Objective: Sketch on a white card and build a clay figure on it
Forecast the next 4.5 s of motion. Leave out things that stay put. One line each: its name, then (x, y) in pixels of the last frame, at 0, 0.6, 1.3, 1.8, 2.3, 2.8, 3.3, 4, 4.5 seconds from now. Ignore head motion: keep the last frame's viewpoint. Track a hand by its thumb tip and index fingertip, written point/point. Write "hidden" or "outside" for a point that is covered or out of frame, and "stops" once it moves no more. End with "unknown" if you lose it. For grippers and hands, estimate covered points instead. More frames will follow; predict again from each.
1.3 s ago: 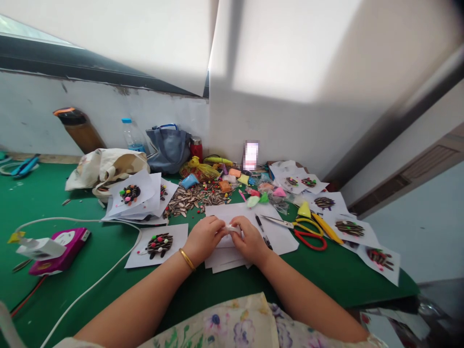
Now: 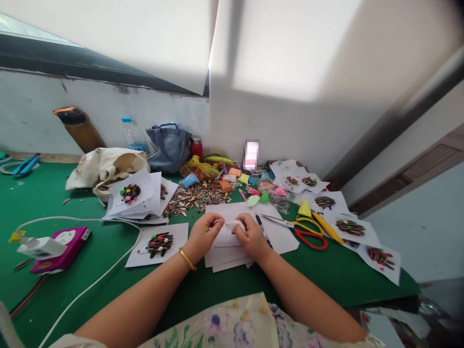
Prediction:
clear bag of white clay: (233, 226) (240, 207) stops
left hand: (223, 221)/(223, 223) (220, 215)/(220, 216) (231, 227)/(227, 227) stops
right hand: (237, 226)/(236, 224) (243, 214)/(238, 205) (226, 234)/(225, 233) (229, 229)/(229, 233) (232, 227)/(231, 229) (232, 226)/(231, 227) (233, 229)/(228, 224) (229, 230)/(226, 225) (230, 231)/(226, 229)

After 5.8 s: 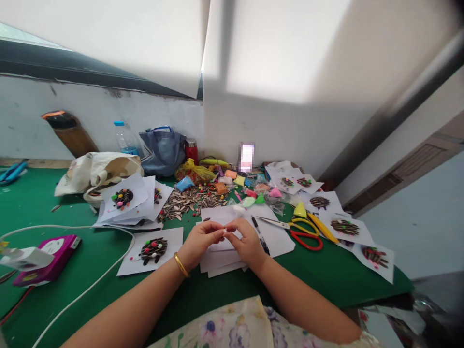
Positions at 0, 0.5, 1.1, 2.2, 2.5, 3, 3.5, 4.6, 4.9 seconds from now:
left hand: (227, 231)/(225, 232) (226, 232)/(226, 226) (226, 230)/(224, 231) (227, 231)/(224, 239) (226, 231)/(226, 237) (226, 230)/(228, 234) (225, 229)/(219, 224) (224, 230)/(224, 231) (224, 232)/(226, 232)

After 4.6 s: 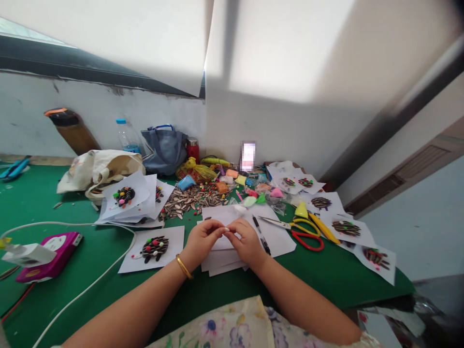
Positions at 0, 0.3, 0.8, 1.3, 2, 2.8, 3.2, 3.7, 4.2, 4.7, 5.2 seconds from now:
left hand: (225, 229)/(225, 230) (225, 231)/(227, 231) (225, 231)/(227, 231) (224, 229)/(225, 231) (223, 229)/(225, 222) (224, 229)/(224, 229) (225, 229)/(226, 227) (226, 228)/(227, 231) (228, 232)/(225, 239) (227, 230)/(224, 240) (226, 228)/(223, 233)

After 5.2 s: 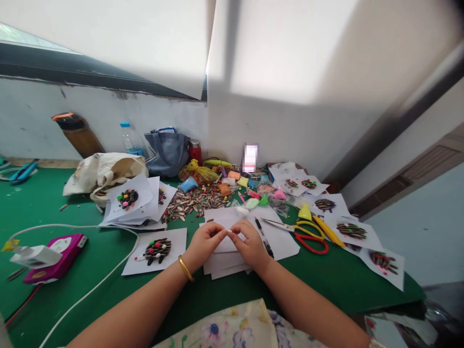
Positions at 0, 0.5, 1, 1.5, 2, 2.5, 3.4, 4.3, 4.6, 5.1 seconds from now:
left hand: (228, 230)/(225, 235) (228, 230)/(225, 236) (229, 233)/(226, 238) (228, 234)/(227, 233) (228, 232)/(227, 235) (229, 234)/(227, 238) (230, 237)/(228, 241) (220, 245)/(224, 239) stops
right hand: (231, 232)/(231, 236) (233, 231)/(231, 234) (231, 233)/(230, 233) (232, 230)/(232, 235) (232, 231)/(231, 235) (233, 230)/(232, 233) (234, 229)/(230, 227) (231, 233)/(227, 235) (236, 231)/(229, 229) (237, 240)/(229, 238)

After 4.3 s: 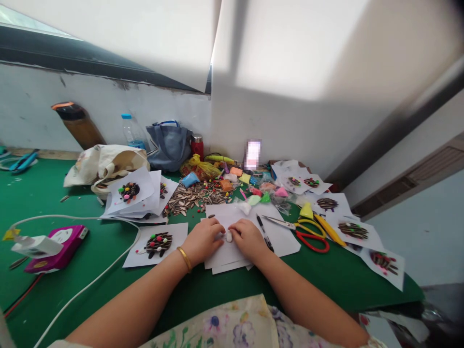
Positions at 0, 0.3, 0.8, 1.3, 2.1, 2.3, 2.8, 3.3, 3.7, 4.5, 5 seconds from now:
right hand: (232, 230)/(228, 231) (237, 228)/(230, 226) (238, 237)/(230, 234) (236, 237)/(228, 232) (237, 237)/(229, 231) (237, 237)/(228, 231) (238, 238)/(228, 229) (238, 237)/(229, 232) (238, 240)/(228, 236) stops

